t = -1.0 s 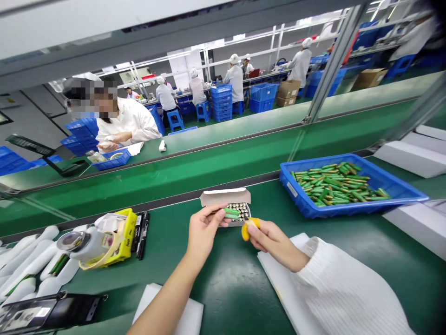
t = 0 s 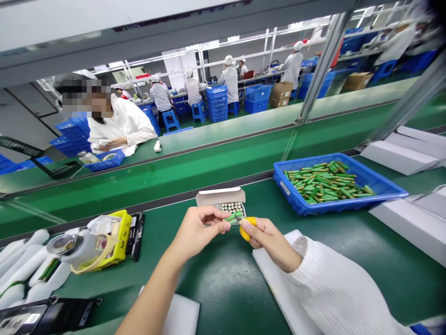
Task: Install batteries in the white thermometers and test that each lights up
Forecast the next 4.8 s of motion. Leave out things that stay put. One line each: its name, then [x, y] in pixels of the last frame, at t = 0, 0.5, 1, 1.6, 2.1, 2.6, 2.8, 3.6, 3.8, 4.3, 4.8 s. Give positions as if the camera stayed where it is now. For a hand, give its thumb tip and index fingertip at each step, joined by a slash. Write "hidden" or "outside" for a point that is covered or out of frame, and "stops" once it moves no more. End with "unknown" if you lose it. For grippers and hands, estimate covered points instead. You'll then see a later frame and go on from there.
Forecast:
yellow-handled snips: [247, 227] [252, 212] [309, 184] [264, 202] [237, 232] [243, 231] [269, 200] [312, 183] [302, 187] [288, 191] [274, 199]
pair of green batteries: [233, 217] [239, 228] hidden hidden hidden hidden hidden hidden hidden hidden hidden
pair of green batteries: hidden hidden hidden hidden [227, 217] [232, 222] [242, 243] hidden hidden hidden hidden
left hand: [228, 226]/[228, 222] [235, 233]/[245, 231] [201, 210]/[204, 209] [208, 215]/[210, 214] [223, 213]/[223, 210] [234, 234]/[230, 228] [239, 245]/[241, 241] [203, 212]/[203, 210] [207, 212]/[212, 210] [210, 213]/[217, 210] [206, 215]/[210, 216]
right hand: [250, 212]/[256, 228] [239, 225]/[239, 224] [290, 187]/[294, 184] [258, 205]/[253, 203] [233, 229]/[235, 244] [244, 217]/[250, 232] [265, 195]/[266, 210] [293, 185]/[299, 187] [288, 188]/[295, 192] [277, 193]/[280, 196] [265, 200]/[263, 203]

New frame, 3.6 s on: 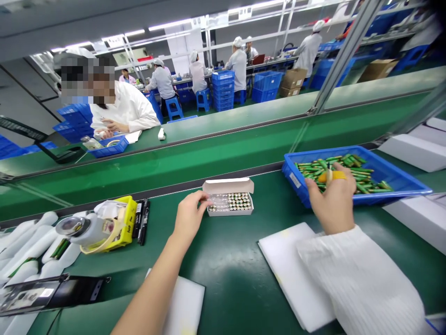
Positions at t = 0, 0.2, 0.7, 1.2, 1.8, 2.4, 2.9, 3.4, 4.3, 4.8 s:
yellow-handled snips: [330, 176] [317, 179] [302, 183] [287, 191] [246, 228] [272, 198] [260, 207] [326, 179] [254, 213] [246, 226]
pair of green batteries: hidden hidden hidden hidden [239, 211] [241, 226] [248, 226] hidden hidden hidden
pair of green batteries: hidden hidden hidden hidden hidden hidden hidden hidden [216, 200] [240, 212]
left hand: [209, 202]/[210, 199] [213, 202]/[219, 200] [216, 202]/[224, 200] [213, 204]/[216, 206] [237, 211]/[234, 204] [239, 227]/[236, 224] [240, 218]/[243, 216] [218, 205]/[223, 204] [216, 200]/[214, 195] [240, 217]/[235, 208]
right hand: [307, 177]/[314, 179] [302, 180]/[308, 185] [289, 185]/[292, 188] [277, 191]/[274, 194] [242, 225]/[250, 239] [272, 190]/[275, 209] [246, 220]/[247, 221] [306, 177]/[312, 177] [252, 209]/[254, 224] [243, 223]/[247, 238]

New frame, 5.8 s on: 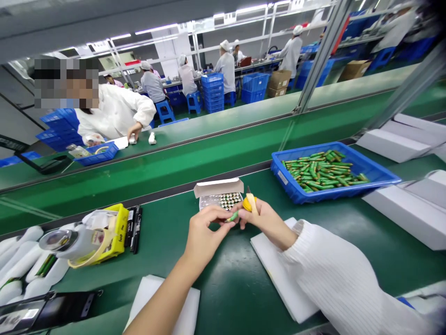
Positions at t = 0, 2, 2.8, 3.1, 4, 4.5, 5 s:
yellow-handled snips: [249, 202] hidden [243, 218] [260, 196] [257, 199] [319, 173] [301, 177]
pair of green batteries: hidden [222, 205] [233, 208] [233, 214] [243, 213] hidden hidden
left hand: [233, 222]/[234, 217] [218, 205]/[219, 202] [236, 215]/[228, 207] [233, 221]/[231, 214] [238, 218]/[239, 216] [220, 210]/[222, 209] [219, 206]/[222, 204]

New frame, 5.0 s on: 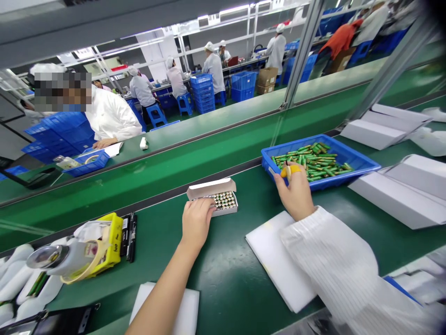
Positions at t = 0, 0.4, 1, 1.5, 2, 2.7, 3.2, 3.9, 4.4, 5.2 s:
yellow-handled snips: [289, 171] [283, 174] [269, 180] [235, 213] [237, 213] [235, 216] [236, 215] [248, 196] [297, 170] [283, 175]
pair of green batteries: hidden hidden [214, 202] [226, 201] [227, 201] [229, 203] [228, 205] [233, 211] hidden hidden
left hand: [213, 206]/[215, 205] [216, 207]/[216, 206] [210, 199]/[210, 199] [220, 201]/[221, 194] [225, 205]/[222, 196] [225, 207]/[223, 198] [231, 213]/[222, 208] [222, 207]/[223, 205] [214, 209]/[217, 207] [216, 204]/[220, 203]
right hand: [277, 173]/[279, 170] [272, 176]/[274, 174] [263, 184]/[258, 187] [232, 212]/[232, 225] [233, 210]/[237, 224] [230, 216]/[235, 229] [232, 210]/[235, 223] [237, 201]/[237, 204] [287, 174]/[288, 171] [275, 178]/[275, 176]

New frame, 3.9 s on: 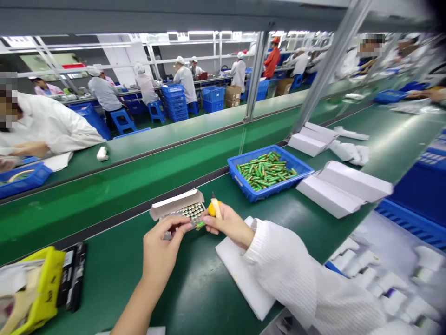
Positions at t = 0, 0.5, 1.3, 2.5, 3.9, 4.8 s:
yellow-handled snips: [214, 207] [257, 177] [245, 183] [206, 227] [251, 179] [241, 186]
left hand: [188, 223]/[189, 220] [182, 224]/[185, 221] [184, 219]/[188, 216] [200, 224]/[193, 217] [180, 216]/[182, 211] [182, 216]/[183, 214]
right hand: [202, 215]/[205, 216] [249, 181]/[250, 178] [238, 186]/[239, 185] [201, 223]/[208, 234] [240, 184]/[245, 184] [231, 191]/[229, 193]

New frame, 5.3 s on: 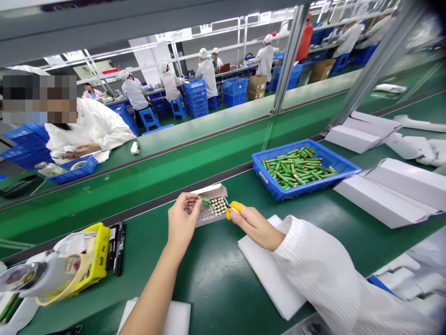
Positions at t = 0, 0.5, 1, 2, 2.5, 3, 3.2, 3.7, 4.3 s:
yellow-handled snips: [232, 208] [230, 217] [237, 210] [295, 172] [266, 183] [258, 191] [241, 202] [234, 216] [247, 194]
pair of green batteries: [204, 200] [222, 204] [223, 205] hidden hidden hidden hidden hidden hidden
pair of green batteries: hidden hidden hidden hidden hidden hidden [209, 197] [227, 202] [232, 210]
left hand: [201, 200]/[199, 195] [219, 206]/[216, 198] [226, 213]/[221, 206] [200, 210]/[204, 205] [206, 202]/[208, 203] [206, 203]/[204, 203] [209, 197]/[202, 197] [226, 204]/[223, 197] [229, 214]/[230, 210]
right hand: [231, 211]/[238, 224] [227, 215]/[229, 229] [230, 206]/[235, 221] [272, 177]/[275, 176] [257, 187]/[256, 183] [248, 194]/[248, 198] [240, 203]/[242, 217] [229, 213]/[234, 228] [244, 195]/[245, 201]

